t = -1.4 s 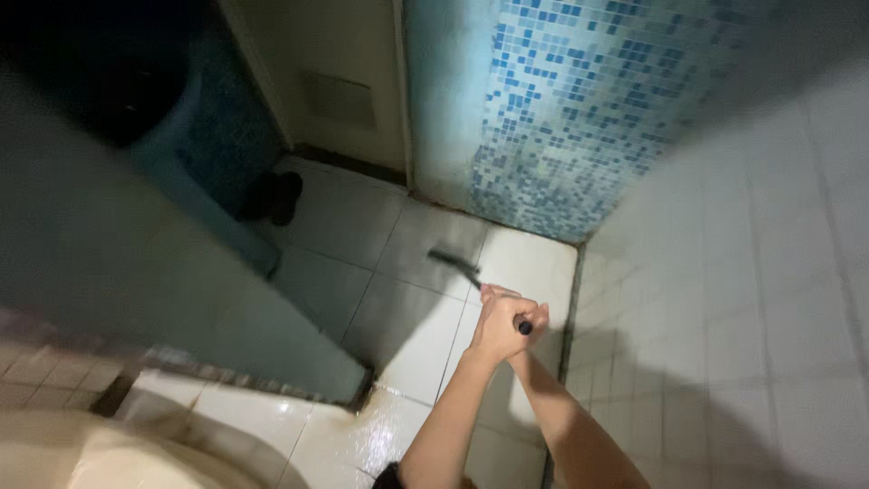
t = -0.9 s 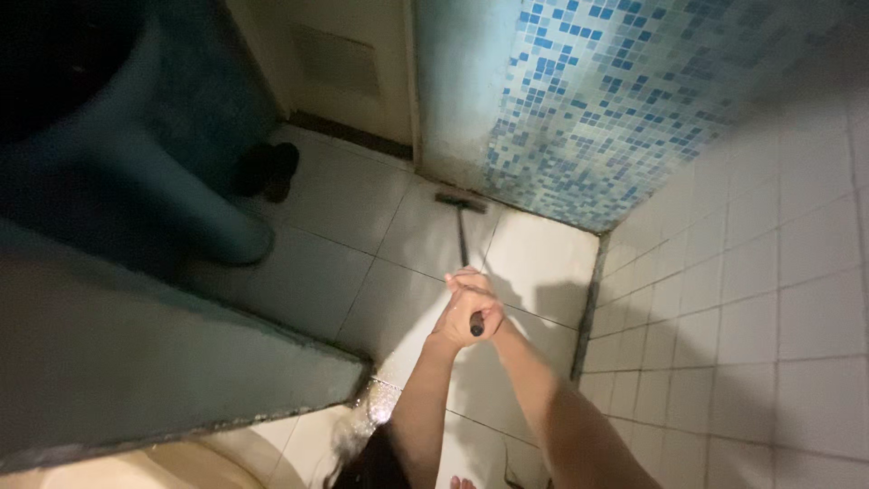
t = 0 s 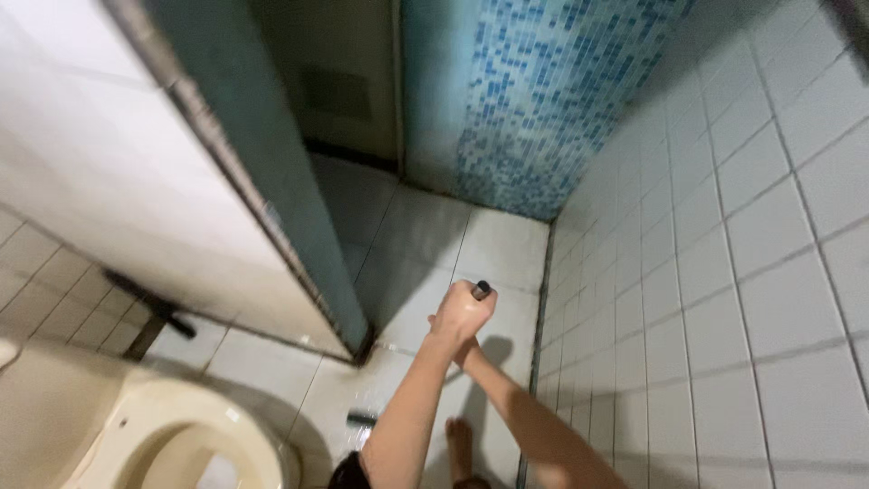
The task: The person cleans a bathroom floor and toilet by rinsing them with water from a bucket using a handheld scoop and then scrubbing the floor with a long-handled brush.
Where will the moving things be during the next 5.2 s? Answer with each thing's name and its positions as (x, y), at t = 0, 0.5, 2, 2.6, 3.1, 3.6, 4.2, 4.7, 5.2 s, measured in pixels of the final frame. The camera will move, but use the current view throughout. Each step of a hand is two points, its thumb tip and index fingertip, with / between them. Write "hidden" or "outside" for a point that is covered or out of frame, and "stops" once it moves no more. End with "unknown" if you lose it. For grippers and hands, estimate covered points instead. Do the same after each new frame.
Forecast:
black long-handled floor brush: (428, 346) (611, 290) (419, 302) (522, 274) (530, 206) (455, 245) (472, 314) (557, 251) (559, 222)
left hand: (492, 290)/(480, 307) (686, 313)/(670, 322) (476, 293)/(469, 307) (610, 246)/(593, 261) (561, 252)/(554, 254) (498, 275)/(488, 284) (529, 284)/(517, 297) (633, 256)/(617, 274) (593, 252)/(586, 252)
right hand: (432, 320)/(435, 314) (609, 311)/(605, 301) (432, 305)/(426, 308) (541, 273)/(540, 277) (533, 238)/(528, 231) (444, 276)/(456, 279) (467, 299)/(471, 298) (556, 265)/(559, 275) (555, 241)/(552, 241)

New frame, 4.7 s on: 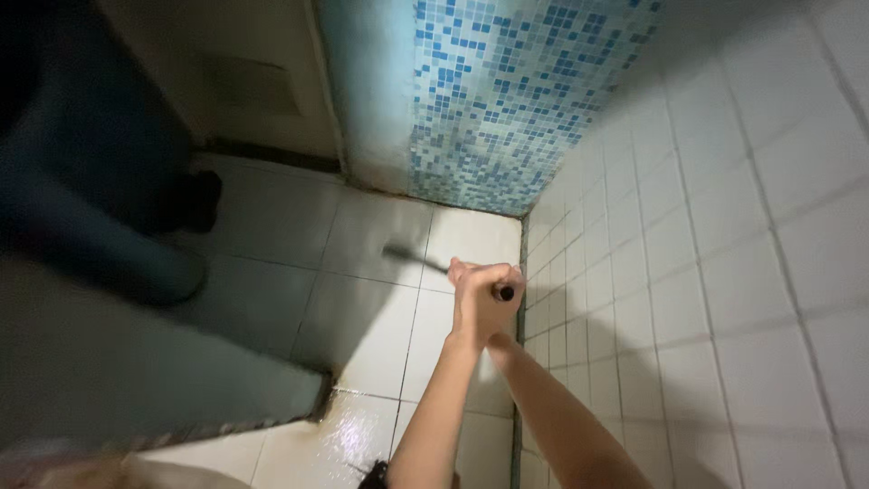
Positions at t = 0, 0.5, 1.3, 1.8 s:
black long-handled floor brush: (447, 270) (451, 235) (407, 322) (485, 252)
left hand: (514, 274)/(501, 293) (484, 264)/(478, 265) (472, 285)/(464, 298) (547, 272)/(553, 271)
right hand: (452, 281)/(455, 290) (451, 253)/(448, 253) (414, 298)/(425, 293) (492, 260)/(478, 258)

